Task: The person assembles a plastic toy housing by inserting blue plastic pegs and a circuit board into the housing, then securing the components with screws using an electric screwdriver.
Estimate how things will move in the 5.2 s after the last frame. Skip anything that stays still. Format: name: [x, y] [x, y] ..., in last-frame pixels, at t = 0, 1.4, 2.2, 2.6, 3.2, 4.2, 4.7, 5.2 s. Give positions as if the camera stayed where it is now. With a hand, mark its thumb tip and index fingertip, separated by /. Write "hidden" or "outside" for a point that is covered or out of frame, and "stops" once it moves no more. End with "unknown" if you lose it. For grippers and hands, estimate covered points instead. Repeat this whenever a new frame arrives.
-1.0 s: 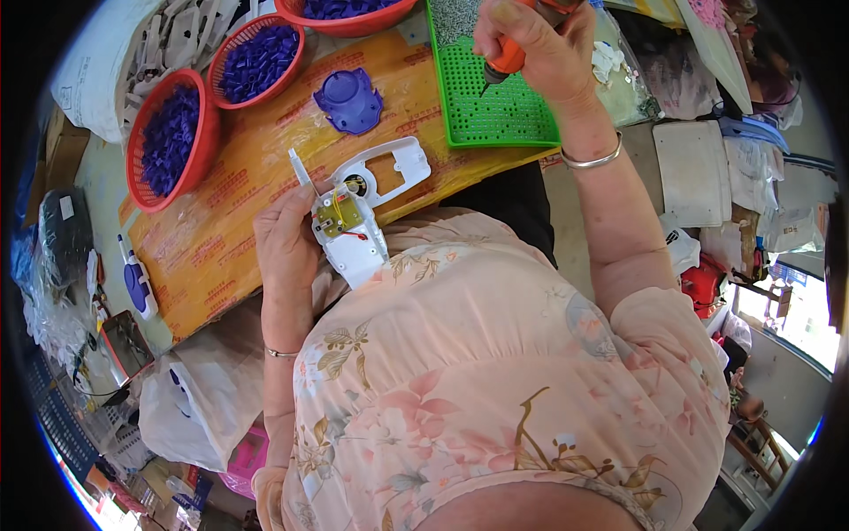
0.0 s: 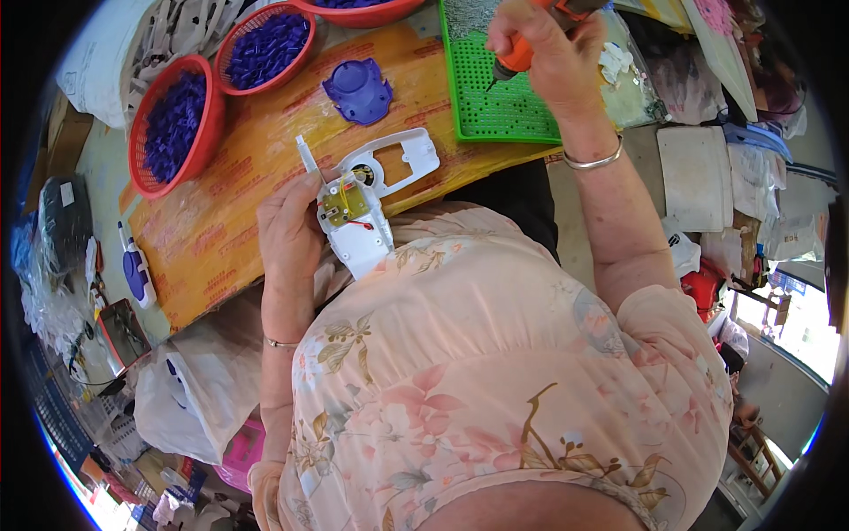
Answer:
orange electric screwdriver: [531, 40] [273, 119] [269, 134] [297, 107] [317, 76] [308, 101] [319, 92] [315, 97]
left hand: [307, 178]/[332, 172] [324, 166]/[341, 177] [326, 168]/[342, 180] [327, 165]/[343, 175] [328, 173]/[352, 171] stops
right hand: outside [284, 275]/[251, 204] [262, 242]/[239, 117] [242, 204]/[263, 104] [254, 97]/[283, 57] [227, 109]/[265, 72] [250, 102]/[283, 66] [242, 98]/[278, 61]

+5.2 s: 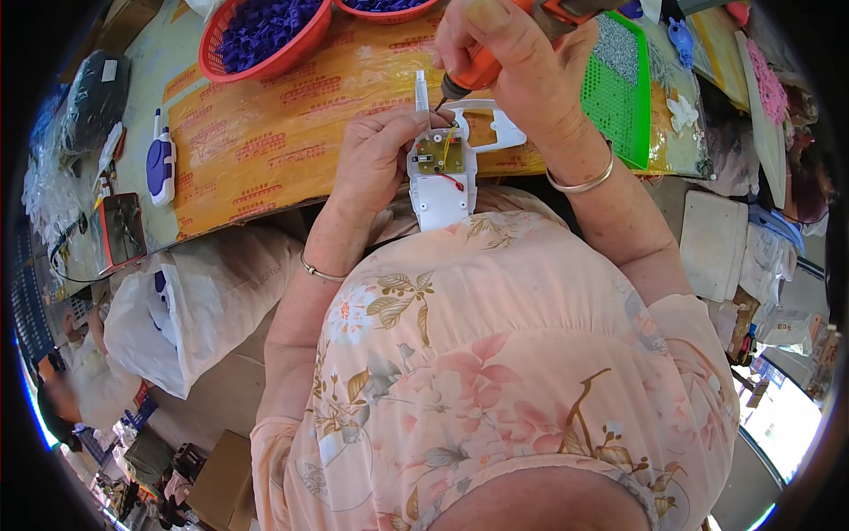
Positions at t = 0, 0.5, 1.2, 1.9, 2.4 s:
orange electric screwdriver: [515, 29] [537, 35] [512, 32] [525, 34] [510, 35]

